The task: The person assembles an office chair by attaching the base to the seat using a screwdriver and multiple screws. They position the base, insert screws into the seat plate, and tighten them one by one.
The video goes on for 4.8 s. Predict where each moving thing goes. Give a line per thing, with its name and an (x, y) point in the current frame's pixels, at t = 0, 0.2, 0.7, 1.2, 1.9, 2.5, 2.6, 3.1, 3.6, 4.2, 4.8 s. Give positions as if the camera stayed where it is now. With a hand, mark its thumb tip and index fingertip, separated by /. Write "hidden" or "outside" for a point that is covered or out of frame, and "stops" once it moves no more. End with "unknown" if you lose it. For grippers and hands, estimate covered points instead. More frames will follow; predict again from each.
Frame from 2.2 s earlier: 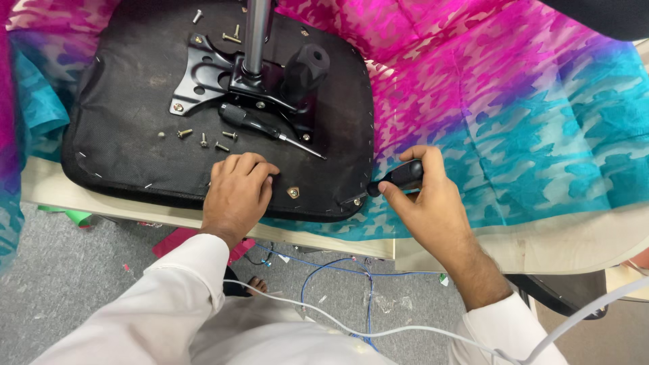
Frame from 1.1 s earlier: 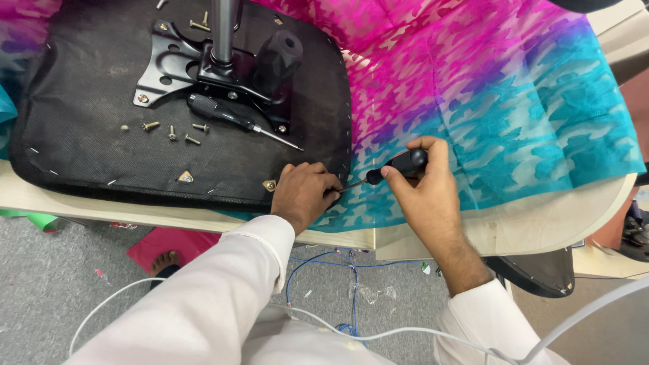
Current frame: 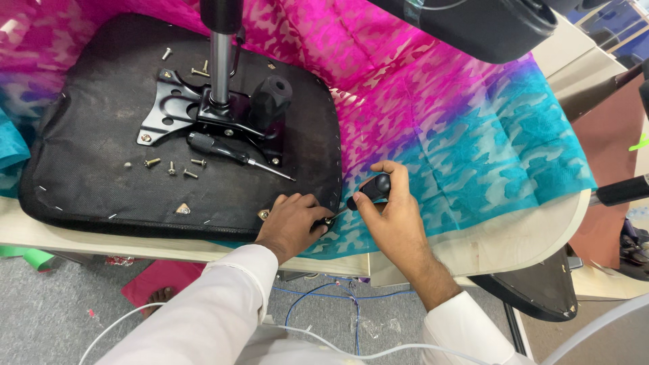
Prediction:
large black-handled screwdriver: (363, 196) (364, 196) (305, 169) (206, 173) (78, 219) outside outside (67, 239) (63, 233) outside outside
black office chair: (198, 124) (198, 124) (198, 124) (198, 124) (206, 151) (175, 151) (175, 150) (197, 139) (197, 142) (201, 153) (198, 150)
left hand: (325, 229)/(331, 214) (324, 228)/(330, 219) (301, 188)/(296, 178) (201, 193)/(185, 190) (103, 225)/(97, 241) outside outside (90, 238)/(104, 243) (89, 229)/(110, 232) outside outside/(10, 181)
right hand: (358, 195)/(375, 168) (356, 196)/(370, 169) (294, 175)/(304, 145) (225, 27)/outside outside outside outside outside outside outside outside

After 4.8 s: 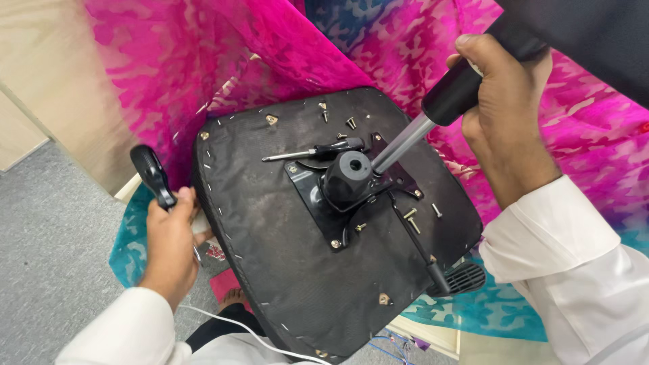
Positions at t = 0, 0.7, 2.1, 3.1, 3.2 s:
large black-handled screwdriver: (159, 187) (238, 88) (383, 242) (450, 268) (444, 263)
black office chair: (340, 201) (355, 179) (350, 185) stops
left hand: (184, 191)/(185, 192) (257, 102)/(249, 106) (377, 278)/(363, 248) (331, 230)/(333, 223) (338, 221)/(341, 215)
right hand: (469, 42)/(498, 26) (487, 51)/(497, 38) (368, 254)/(357, 241) (430, 255)/(433, 259) (424, 255)/(427, 253)

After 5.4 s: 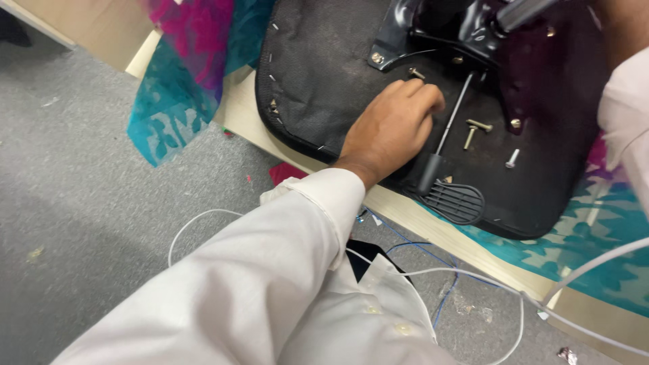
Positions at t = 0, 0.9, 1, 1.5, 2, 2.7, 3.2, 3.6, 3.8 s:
large black-handled screwdriver: hidden (450, 123) (472, 130) (496, 241) (497, 245) (541, 254) (513, 210) (469, 161) (488, 169)
single metal screw: hidden hidden hidden hidden hidden (351, 137) (352, 166) (346, 167) (345, 164)
left hand: (429, 112)/(434, 107) (380, 115)/(377, 112) (377, 121)/(372, 111) (374, 126)/(389, 97) (374, 167)/(366, 149) (361, 130)/(360, 121) (350, 170)/(359, 157) (344, 173)/(349, 162) (342, 171)/(348, 156)
right hand: (484, 10)/(481, 2) (417, 120)/(418, 100) (435, 118)/(434, 98) (468, 219)/(462, 202) (468, 227)/(463, 215) (508, 231)/(503, 221) (504, 172)/(499, 164) (464, 114)/(461, 112) (507, 125)/(496, 124)

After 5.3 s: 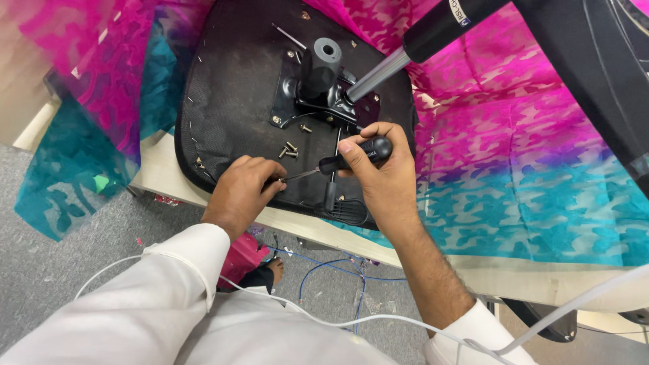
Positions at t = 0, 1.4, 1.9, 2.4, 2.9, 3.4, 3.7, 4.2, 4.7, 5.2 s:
large black-handled screwdriver: (347, 158) (315, 160) (315, 158) (317, 154) (325, 153) (318, 161) (318, 163) (316, 164) (323, 159) (327, 166)
right hand: (345, 144)/(362, 134) (308, 163)/(310, 126) (307, 166)/(311, 131) (307, 164)/(306, 123) (317, 155)/(319, 112) (309, 170)/(310, 136) (303, 167)/(305, 133) (318, 167)/(306, 127) (330, 167)/(314, 127) (332, 172)/(314, 137)

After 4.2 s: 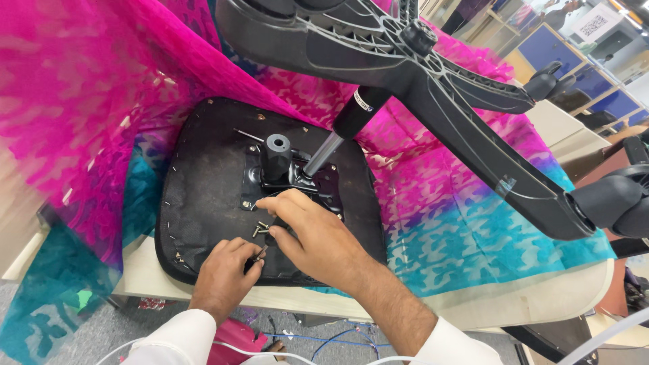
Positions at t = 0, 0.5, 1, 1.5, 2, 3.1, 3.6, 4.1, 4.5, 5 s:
large black-handled screwdriver: (276, 231) (280, 226) (285, 231) (278, 216) (283, 222) (271, 227) (272, 224) (273, 220) (268, 222) (264, 223)
right hand: (278, 234)/(262, 205) (287, 232)/(267, 203) (290, 235)/(270, 211) (286, 220)/(273, 198) (281, 226)/(283, 205) (276, 230)/(265, 200) (270, 227)/(267, 196) (273, 226)/(267, 191) (265, 226)/(262, 196) (259, 225)/(253, 199)

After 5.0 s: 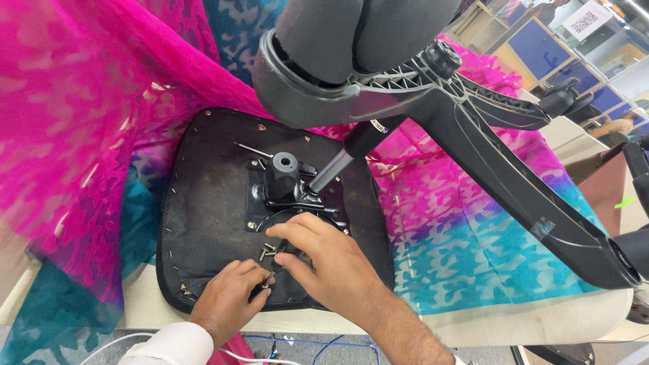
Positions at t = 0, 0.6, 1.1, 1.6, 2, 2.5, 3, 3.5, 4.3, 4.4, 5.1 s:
right hand: (280, 260)/(271, 231) (279, 261)/(278, 231) (287, 256)/(278, 226) (286, 263)/(278, 228) (287, 263)/(284, 232) (292, 260)/(279, 225) (289, 262)/(283, 224) (289, 256)/(285, 221) (296, 256)/(286, 215) (295, 257)/(284, 215) (282, 263)/(279, 231)

